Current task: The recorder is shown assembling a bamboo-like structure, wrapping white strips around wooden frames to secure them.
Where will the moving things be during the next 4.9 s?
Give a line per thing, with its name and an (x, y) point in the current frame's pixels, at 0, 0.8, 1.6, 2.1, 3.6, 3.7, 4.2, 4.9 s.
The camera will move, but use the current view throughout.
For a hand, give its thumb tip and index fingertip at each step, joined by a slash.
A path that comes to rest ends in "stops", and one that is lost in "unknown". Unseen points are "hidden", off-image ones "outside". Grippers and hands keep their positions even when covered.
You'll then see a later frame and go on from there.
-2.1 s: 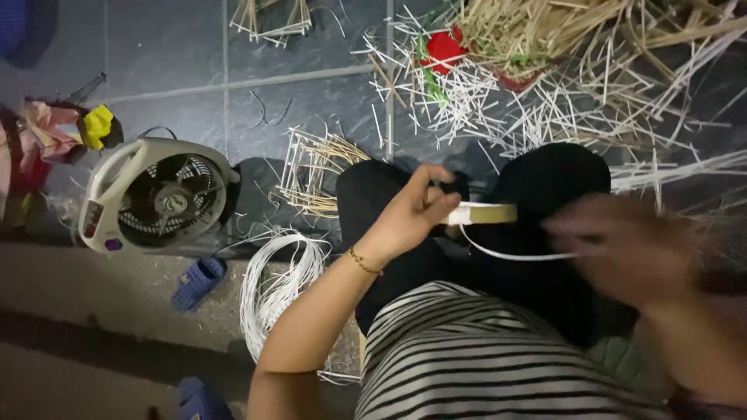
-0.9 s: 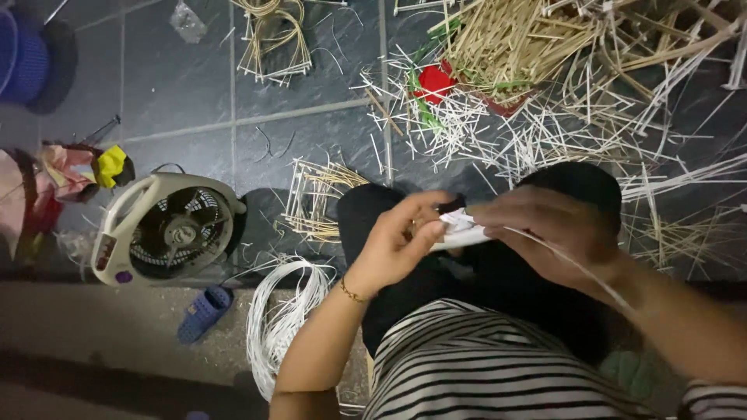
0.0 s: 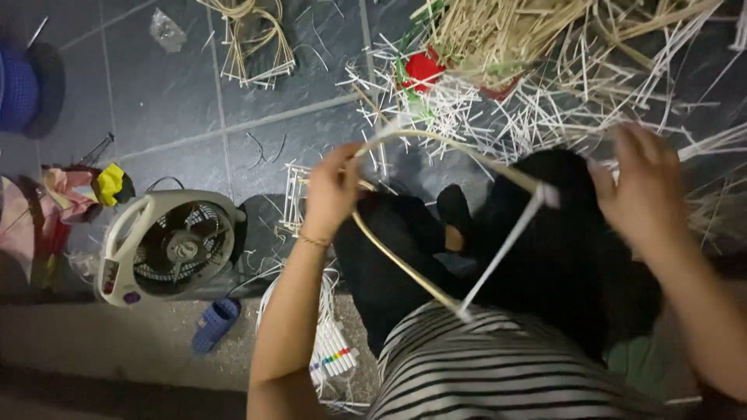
U-shaped bamboo frame with white crossbars: (438, 216) (426, 155) (520, 229) (521, 230) (465, 190) (455, 177) (475, 197) (434, 182)
white binding strip: hidden hidden (445, 220) (446, 218) (490, 178) (485, 186) (483, 182) (480, 174)
left hand: (366, 166)/(370, 151) (413, 204)/(416, 201) (432, 210)/(430, 202) (432, 211)/(432, 206) (437, 212)/(439, 207) (443, 211)/(443, 210) (463, 219)/(473, 225) (433, 212)/(455, 208)
right hand: (582, 164)/(592, 128) (532, 146)/(524, 159) (441, 230)/(437, 217) (441, 218)/(440, 203) (530, 164)/(536, 168) (509, 187)/(518, 192) (454, 199)/(454, 188) (473, 212)/(469, 208)

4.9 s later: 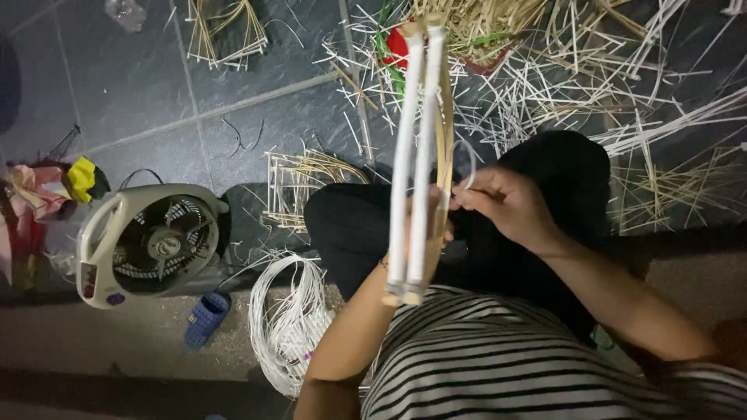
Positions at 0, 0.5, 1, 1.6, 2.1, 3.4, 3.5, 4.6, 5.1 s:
U-shaped bamboo frame with white crossbars: (423, 169) (487, 203) (514, 204) (468, 168) (435, 185) (406, 130) (396, 142) (420, 169) (436, 186)
white binding strip: (469, 157) (469, 181) (468, 194) (486, 179) (501, 166) (535, 135) (544, 159) hidden hidden
green-handled scissors: hidden hidden hidden hidden hidden (625, 233) (612, 253) (587, 257) hidden
left hand: (424, 201)/(446, 194) (438, 195)/(453, 193) (442, 192)/(456, 192) (442, 195)/(456, 195) (440, 203)/(458, 200) (463, 174)/(475, 173) (476, 196)/(491, 170) (373, 215)/(362, 216) unknown
right hand: (464, 198)/(460, 193) (456, 210)/(456, 201) (453, 215)/(450, 202) (474, 191)/(465, 173) (538, 155)/(539, 153) (610, 257)/(633, 240) (599, 260)/(626, 229) (603, 263)/(605, 253) (587, 129)/(588, 137)

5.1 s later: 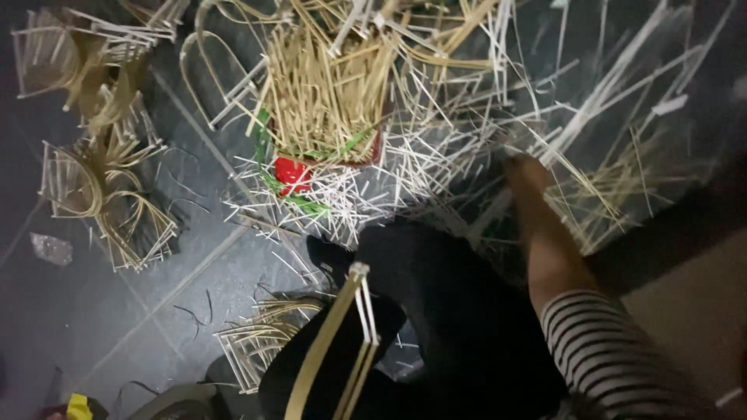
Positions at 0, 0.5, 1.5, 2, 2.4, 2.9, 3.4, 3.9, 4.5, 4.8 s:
U-shaped bamboo frame with white crossbars: (357, 309) (378, 326) (362, 383) (355, 356) (362, 372) (358, 368) (344, 384) (360, 388) (366, 376) (362, 383)
white binding strip: hidden (432, 183) (372, 315) (384, 271) (359, 287) (409, 343) (437, 360) (332, 304) (338, 351) outside
right hand: (505, 157)/(511, 161) (466, 183)/(456, 179) (469, 267)/(458, 294) (387, 281)/(394, 288) (365, 317)/(363, 311) (376, 404)/(371, 397) (362, 404)/(353, 412) (348, 340)/(357, 332) outside outside

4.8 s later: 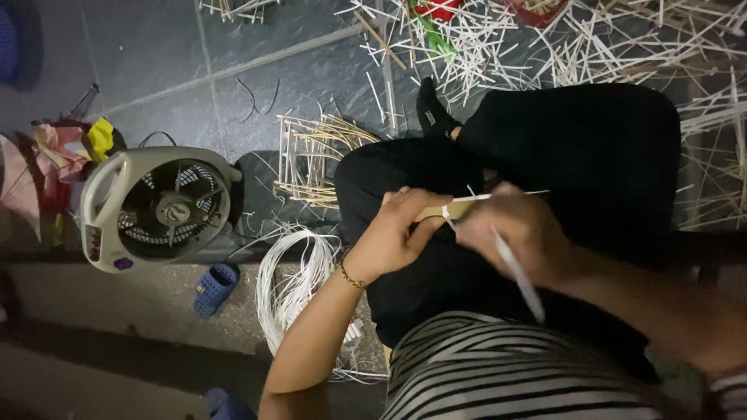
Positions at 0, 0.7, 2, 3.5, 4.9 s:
U-shaped bamboo frame with white crossbars: (465, 208) (474, 202) (484, 211) (537, 212) (462, 177)
white binding strip: (514, 266) (479, 124) (512, 99) (446, 174) (601, 149)
left hand: (440, 224)/(447, 204) (439, 218)/(446, 195) (446, 231)/(454, 206) (408, 178)/(417, 171) (438, 211)/(456, 206)
right hand: (456, 249)/(461, 236) (508, 138)/(523, 153) (505, 105)/(504, 113) (487, 152)/(480, 130) (464, 207)/(463, 180)

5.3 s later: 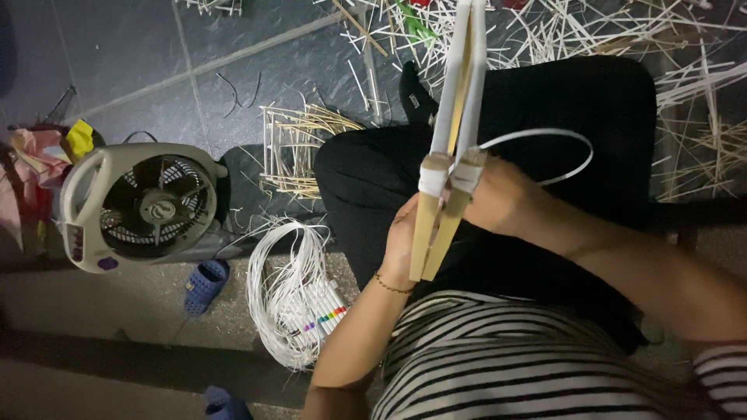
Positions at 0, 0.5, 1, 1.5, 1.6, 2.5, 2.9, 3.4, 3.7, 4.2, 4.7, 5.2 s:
U-shaped bamboo frame with white crossbars: (451, 157) (438, 144) (445, 153) (452, 151) (446, 152) (445, 128) (378, 127) (353, 128) (364, 132) (363, 107) (378, 154) (392, 198)
green-handled scissors: hidden hidden hidden hidden hidden hidden hidden hidden hidden (671, 285) (623, 325) (550, 273)
white binding strip: (572, 134) (534, 175) (570, 121) (539, 191) (552, 161) (570, 87) (553, 270) (529, 287) (500, 190) (579, 193) (572, 203) (578, 207)
left hand: (430, 201)/(445, 192) (424, 192)/(442, 201) (434, 197)/(450, 213) (438, 197)/(453, 200) (435, 197)/(449, 205) (426, 181)/(445, 182) (410, 168)/(430, 167) (413, 168)/(437, 168) (432, 168)/(452, 166) (451, 150)/(465, 143) (473, 167)/(475, 167) (469, 179)/(469, 180)
right hand: (447, 194)/(441, 173) (446, 191)/(447, 167) (452, 190)/(450, 170) (451, 201)/(450, 185) (449, 198)/(449, 177) (460, 198)/(453, 183) (461, 227)/(445, 203) (471, 274)/(467, 271) (549, 222)/(542, 226) (658, 312)/(686, 287) (604, 326)/(626, 293) (533, 301)/(557, 265)

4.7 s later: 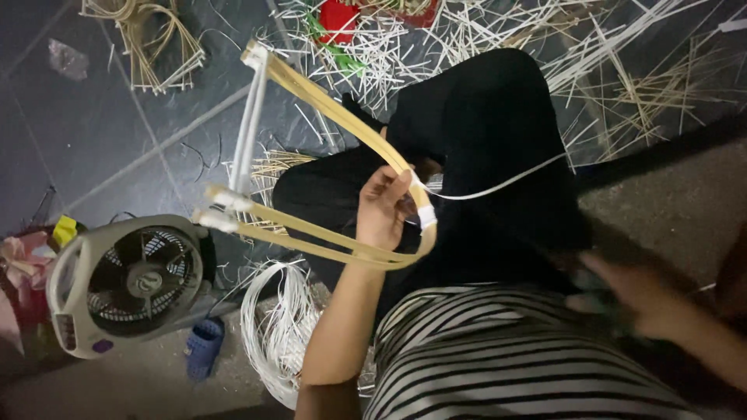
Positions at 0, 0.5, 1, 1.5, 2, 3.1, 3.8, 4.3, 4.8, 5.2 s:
U-shaped bamboo frame with white crossbars: (317, 181) (339, 219) (266, 169) (363, 154) (323, 203) (410, 184) (381, 191) (389, 192) (385, 188) (393, 188)
green-handled scissors: (593, 289) (505, 255) (643, 234) hidden hidden hidden hidden hidden hidden hidden
white binding strip: hidden hidden hidden hidden (555, 85) (416, 125) (403, 114) (493, 170) (476, 207) (363, 114)
left hand: (408, 174)/(410, 173) (405, 185)/(406, 186) (374, 196)/(352, 170) (321, 183)/(332, 195) (296, 251)/(301, 243) (362, 177)/(369, 179) (337, 190)/(352, 191) (380, 209)/(372, 200) (378, 208)/(373, 185) (382, 208)/(379, 187)
right hand: (575, 294)/(589, 258) (495, 285)/(511, 246) (611, 227)/(666, 214) (593, 169)/(591, 162) (513, 105)/(523, 114) (508, 70)/(511, 74) (391, 146)/(387, 141) (406, 216)/(409, 211) (396, 217)/(395, 215) (366, 157)/(376, 152)

